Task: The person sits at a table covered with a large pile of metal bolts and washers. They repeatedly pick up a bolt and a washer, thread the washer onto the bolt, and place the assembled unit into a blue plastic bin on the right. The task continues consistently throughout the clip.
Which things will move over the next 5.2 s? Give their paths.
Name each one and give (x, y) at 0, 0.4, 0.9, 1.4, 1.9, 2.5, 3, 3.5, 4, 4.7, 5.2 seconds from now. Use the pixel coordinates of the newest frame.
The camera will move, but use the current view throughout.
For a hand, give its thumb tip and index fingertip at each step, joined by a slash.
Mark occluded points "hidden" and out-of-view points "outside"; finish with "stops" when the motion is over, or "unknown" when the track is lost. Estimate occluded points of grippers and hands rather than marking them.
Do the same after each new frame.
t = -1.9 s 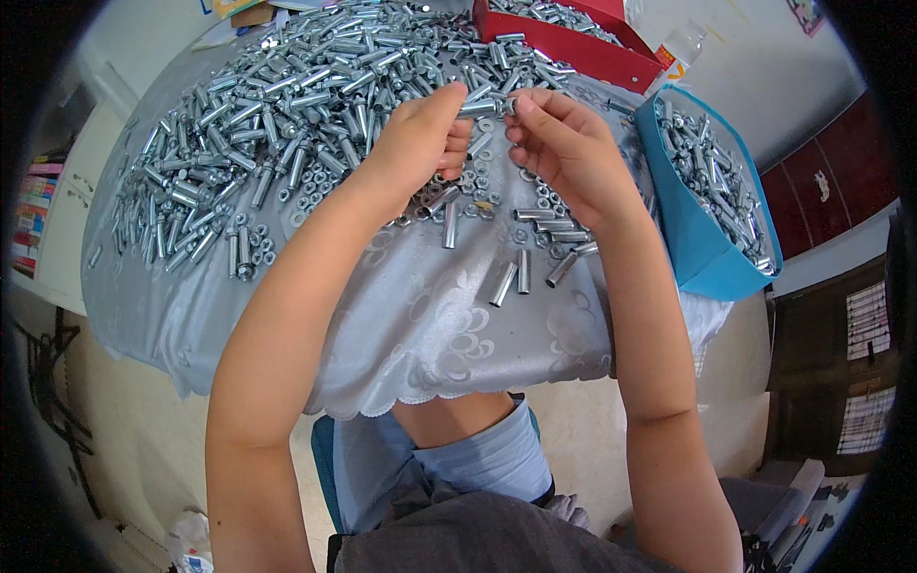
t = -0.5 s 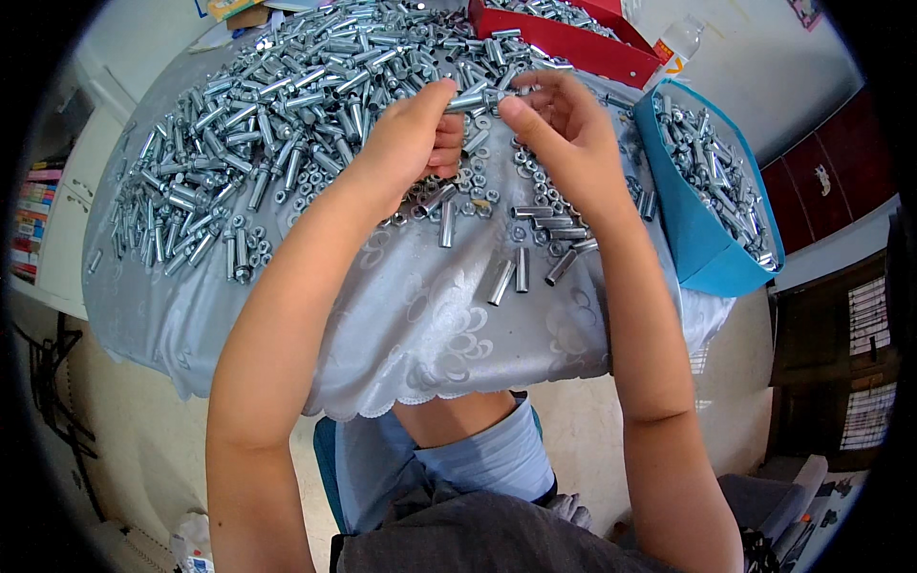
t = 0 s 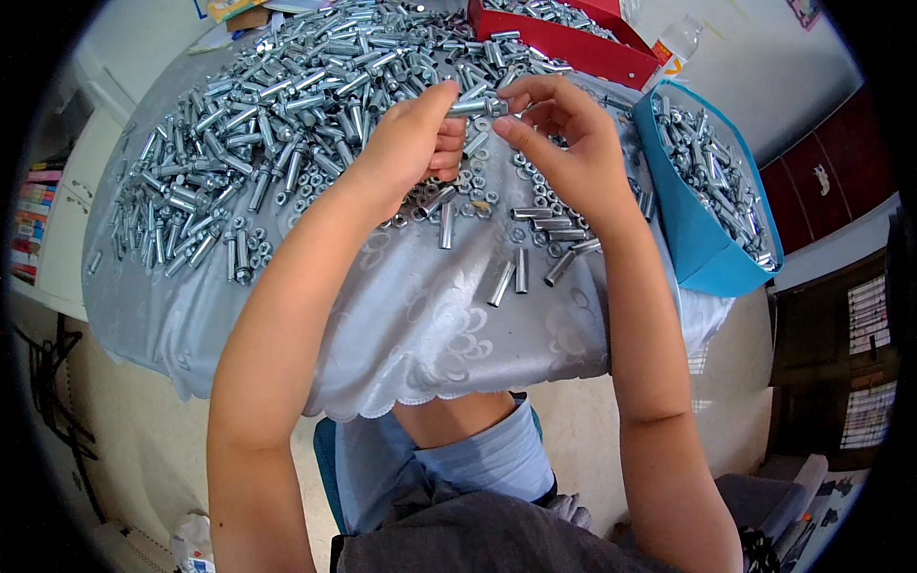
silver sleeve anchor bolt: (471, 107) (474, 112) (476, 109) (476, 107) (472, 107) (471, 113) (475, 118) (484, 125) (491, 132) (498, 122) hidden
small silver hex nut: (503, 106) (508, 112) (504, 109) (503, 109) (501, 109) (500, 112) (501, 120) (509, 129) hidden hidden hidden
left hand: (458, 84)/(430, 130) (463, 86)/(436, 133) (453, 74)/(439, 136) (449, 75)/(440, 136) (445, 73)/(432, 130) (445, 74)/(443, 136) (448, 82)/(453, 146) (463, 88)/(457, 152) (472, 95)/(454, 157) (484, 91)/(463, 144) (333, 13)/(390, 43)
right hand: (499, 125)/(511, 97) (503, 129)/(510, 105) (501, 122)/(509, 112) (504, 112)/(501, 123) (499, 121)/(501, 106) (499, 135)/(510, 111) (497, 132)/(509, 125) (501, 138)/(520, 144) (501, 123)/(508, 160) (523, 98)/(530, 164) (612, 61)/(578, 111)

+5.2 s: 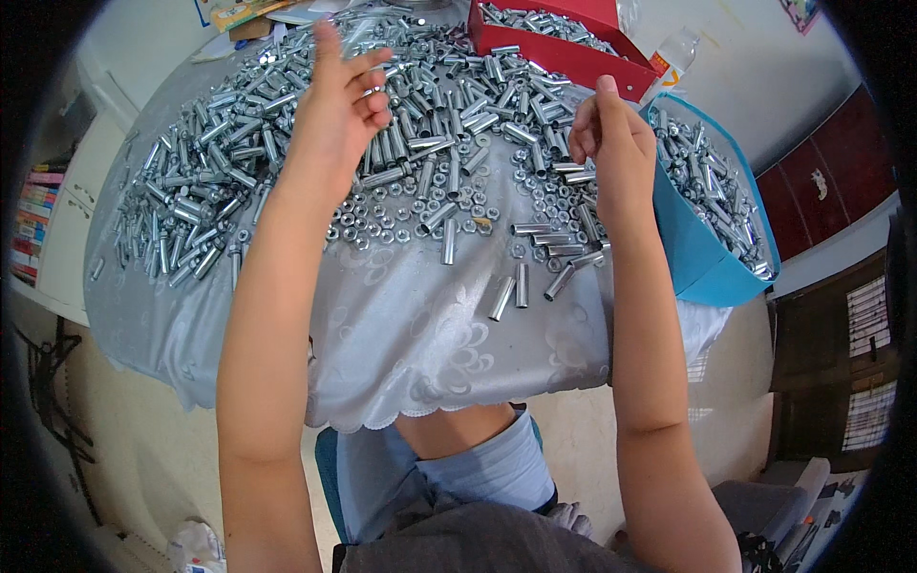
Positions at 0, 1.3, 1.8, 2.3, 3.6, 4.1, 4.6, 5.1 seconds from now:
left hand: (336, 31)/(392, 61) (430, 140)/(434, 123) (416, 105)/(399, 87) (415, 105)/(412, 83) (402, 124)/(402, 121) (400, 126)/(400, 119) (405, 121)/(402, 114) (412, 132)/(411, 121)
right hand: (609, 79)/(576, 128) (485, 193)/(472, 171) (487, 177)/(481, 158) (473, 174)/(464, 155) (468, 184)/(463, 159) (471, 184)/(460, 142) (477, 188)/(464, 116) (474, 194)/(454, 135)

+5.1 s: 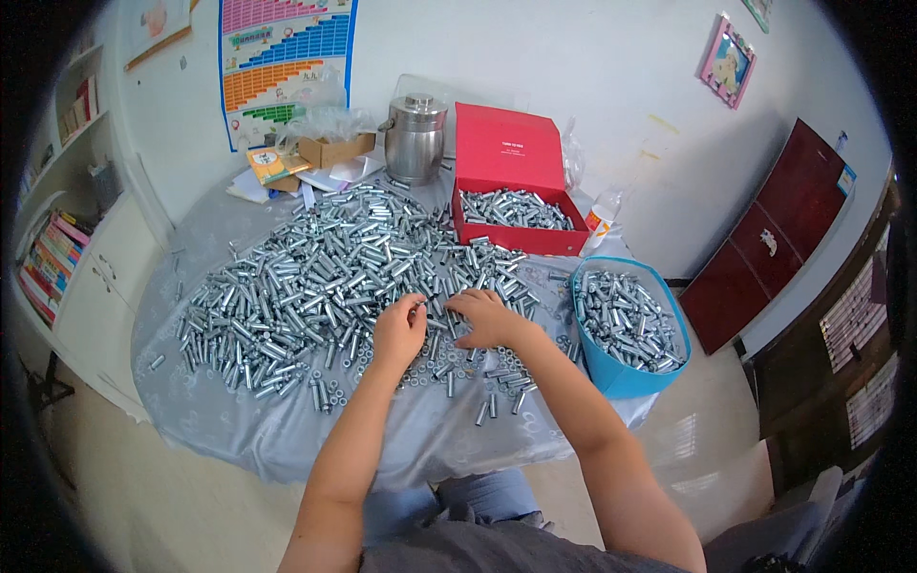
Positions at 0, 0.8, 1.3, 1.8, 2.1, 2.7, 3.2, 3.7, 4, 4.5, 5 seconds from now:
silver metal anchor sleeve: hidden hidden hidden hidden hidden hidden (432, 305) (427, 306) (436, 304) (450, 310) (443, 305)
left hand: (423, 309)/(422, 300) (418, 308)/(415, 296) (423, 310)/(423, 298) (450, 318)/(453, 312) (453, 321)/(455, 315) (460, 327)/(463, 318) (434, 307)/(433, 295) (433, 307)/(428, 299) (438, 308)/(428, 296) (455, 321)/(448, 306) (448, 312)/(441, 307)
right hand: (463, 346)/(448, 306) (465, 351)/(454, 312) (464, 352)/(455, 317) (459, 338)/(464, 296) (463, 321)/(460, 302) (487, 301)/(484, 299) (481, 310)/(479, 304) (477, 305)/(474, 303) (472, 304)/(459, 306) (466, 307)/(445, 317) (465, 309)/(448, 320)

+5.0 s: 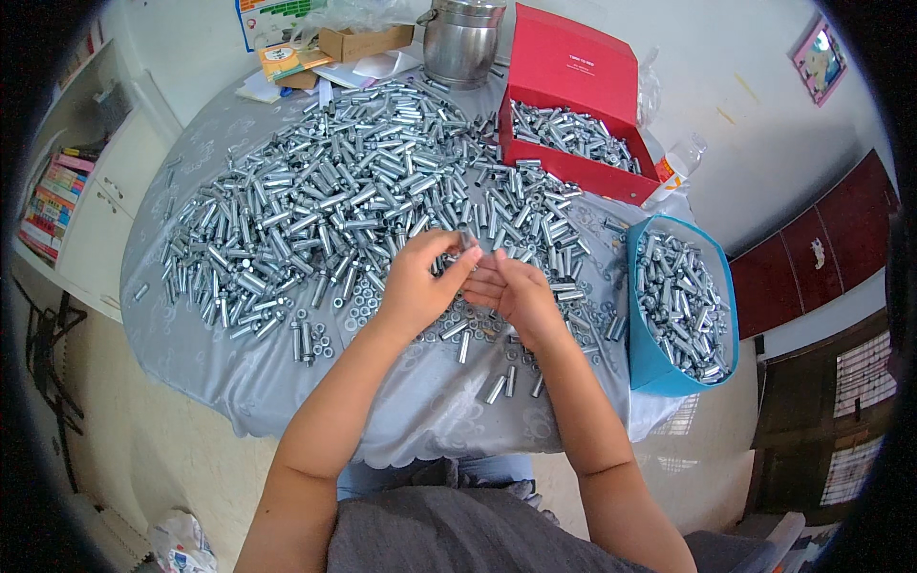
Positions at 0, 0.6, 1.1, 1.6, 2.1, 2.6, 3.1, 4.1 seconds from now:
silver metal anchor sleeve: (468, 244) (481, 262) (484, 268) (486, 268) (461, 264) (462, 264) (470, 254) (472, 262)
left hand: (474, 256)/(465, 246) (482, 270)/(480, 255) (479, 279)/(466, 276) (480, 278)/(467, 285) (441, 221)/(427, 263) (447, 227)/(442, 267) (458, 240)/(449, 277) (459, 242)/(440, 279)
right hand: (498, 253)/(473, 263) (497, 262)/(480, 250) (498, 259)/(489, 257) (506, 256)/(495, 259) (496, 274)/(501, 250) (499, 285)/(494, 265) (492, 281)/(497, 270) (511, 256)/(500, 253)

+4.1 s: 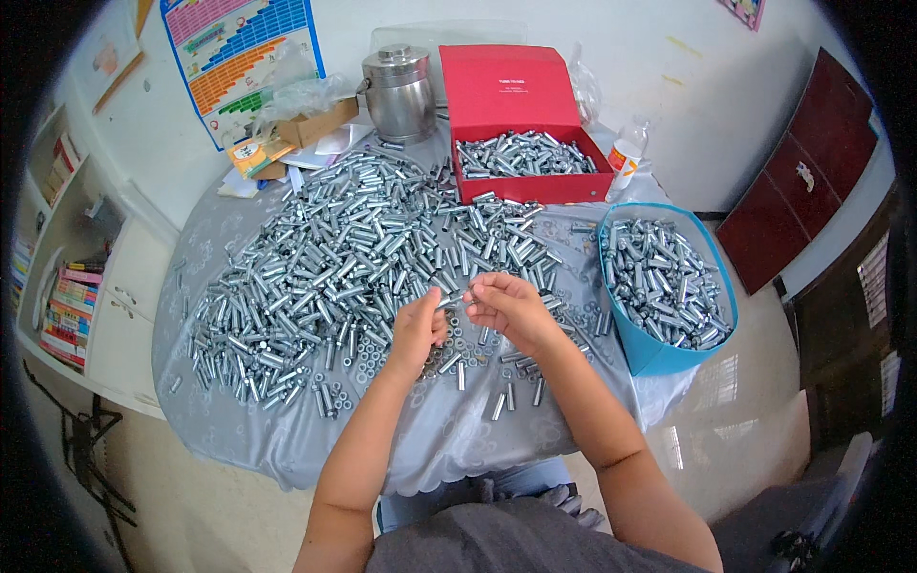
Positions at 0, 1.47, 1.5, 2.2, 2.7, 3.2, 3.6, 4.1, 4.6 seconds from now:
left hand: (433, 287)/(426, 322) (431, 286)/(425, 319) (431, 286)/(425, 319) (438, 294)/(425, 327) (437, 289)/(425, 325) (440, 292)/(432, 326) (438, 289)/(427, 321) (450, 294)/(447, 326) (443, 290)/(455, 314)
right hand: (480, 286)/(471, 286) (473, 316)/(476, 315) (472, 311)/(475, 312) (469, 302)/(472, 313) (470, 299)/(469, 303) (462, 308)/(461, 303) (492, 282)/(474, 274) (481, 291)/(464, 267) (475, 306)/(454, 275)

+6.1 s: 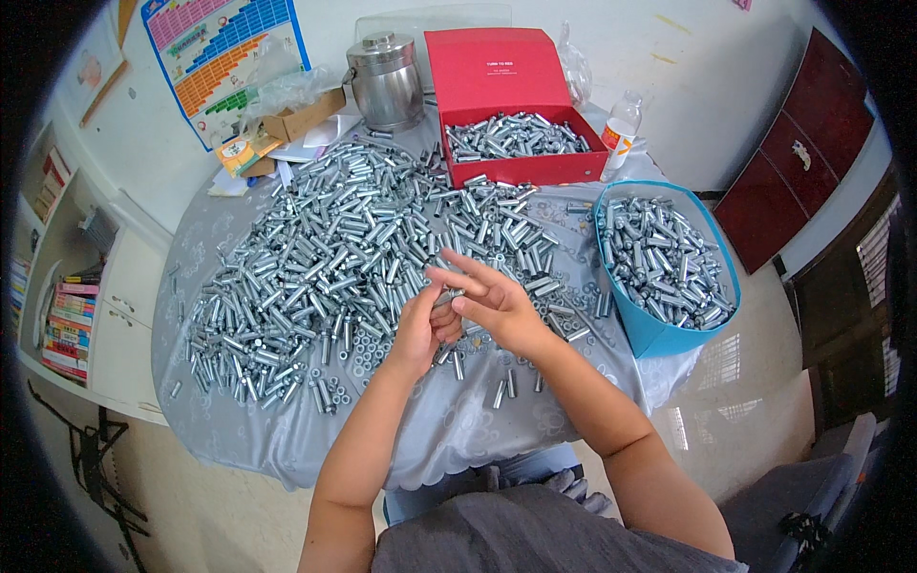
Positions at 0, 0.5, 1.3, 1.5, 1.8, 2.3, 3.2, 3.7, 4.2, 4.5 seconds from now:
silver metal anchor sleeve: (446, 299) (410, 285) (414, 287) (415, 286) (418, 290) (425, 290) (448, 295) stops
left hand: (432, 278)/(427, 318) (401, 272)/(400, 313) (410, 273)/(407, 313) (410, 273)/(407, 313) (416, 273)/(408, 315) (422, 273)/(412, 315) (433, 277)/(428, 316) (436, 280)/(431, 318) (430, 278)/(423, 317) (437, 282)/(431, 320)
right hand: (459, 304)/(446, 255) (474, 298)/(465, 289) (480, 295)/(479, 282) (483, 295)/(483, 281) (486, 296)/(486, 284) (475, 288)/(477, 272) (467, 302)/(469, 290) (468, 303)/(468, 285) (473, 307)/(467, 285) (472, 311)/(469, 289)

